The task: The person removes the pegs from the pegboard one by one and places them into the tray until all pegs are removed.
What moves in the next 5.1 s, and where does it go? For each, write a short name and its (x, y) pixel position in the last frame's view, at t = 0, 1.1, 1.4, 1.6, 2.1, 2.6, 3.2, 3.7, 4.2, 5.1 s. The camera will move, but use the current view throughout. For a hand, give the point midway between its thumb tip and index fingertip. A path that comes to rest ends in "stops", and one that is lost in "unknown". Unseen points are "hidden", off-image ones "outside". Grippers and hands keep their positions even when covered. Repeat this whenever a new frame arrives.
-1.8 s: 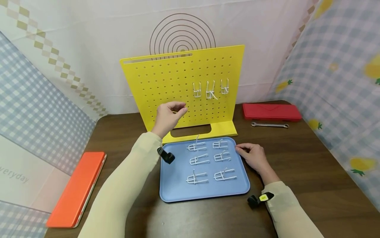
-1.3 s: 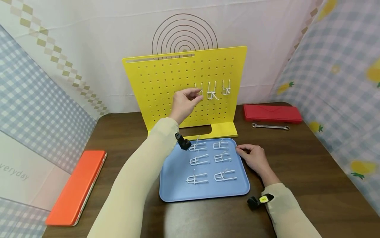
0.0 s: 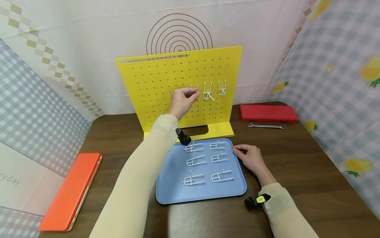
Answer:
white wire peg hook: (195, 91) (191, 92) (184, 97) (179, 103) (173, 131) (170, 151) (172, 177) (173, 182) stops
left hand: (201, 92) (196, 95) (187, 100) (182, 106) (172, 131) (170, 148) (173, 174) (174, 180) stops

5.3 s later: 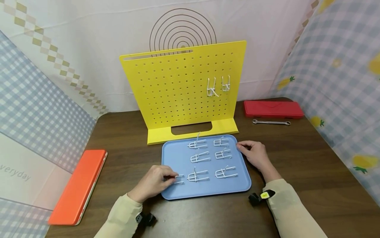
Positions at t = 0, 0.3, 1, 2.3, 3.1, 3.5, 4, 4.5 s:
left hand: (179, 178) (179, 172) (190, 125) (220, 95) stops

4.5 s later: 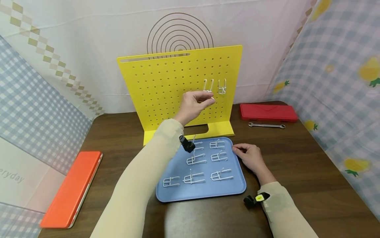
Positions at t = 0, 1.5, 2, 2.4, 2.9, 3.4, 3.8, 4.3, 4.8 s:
long white wire peg hook: (208, 91) (161, 137) (169, 153) (172, 158) (173, 161) (176, 162) stops
left hand: (216, 99) (156, 137) (165, 143) (173, 148) (175, 151) (174, 156) stops

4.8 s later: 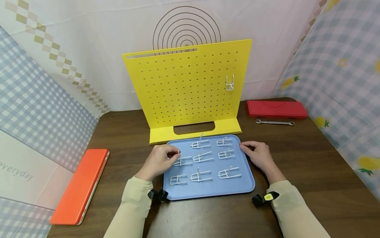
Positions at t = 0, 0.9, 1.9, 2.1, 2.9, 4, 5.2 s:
left hand: (182, 155) (182, 154) (182, 155) (181, 155) (180, 155) (207, 107) (236, 90)

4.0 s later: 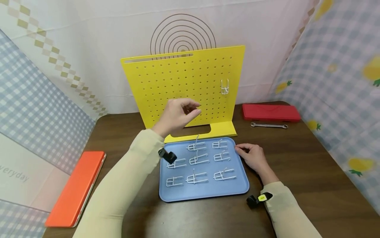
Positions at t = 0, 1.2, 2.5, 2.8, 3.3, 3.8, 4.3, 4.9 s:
white wire peg hook: (225, 88) (225, 88) (225, 87) (225, 87) (225, 87) (225, 86) (218, 89) (177, 114)
left hand: (202, 110) (230, 94) (230, 93) (229, 92) (229, 92) (231, 91) (219, 93) (176, 112)

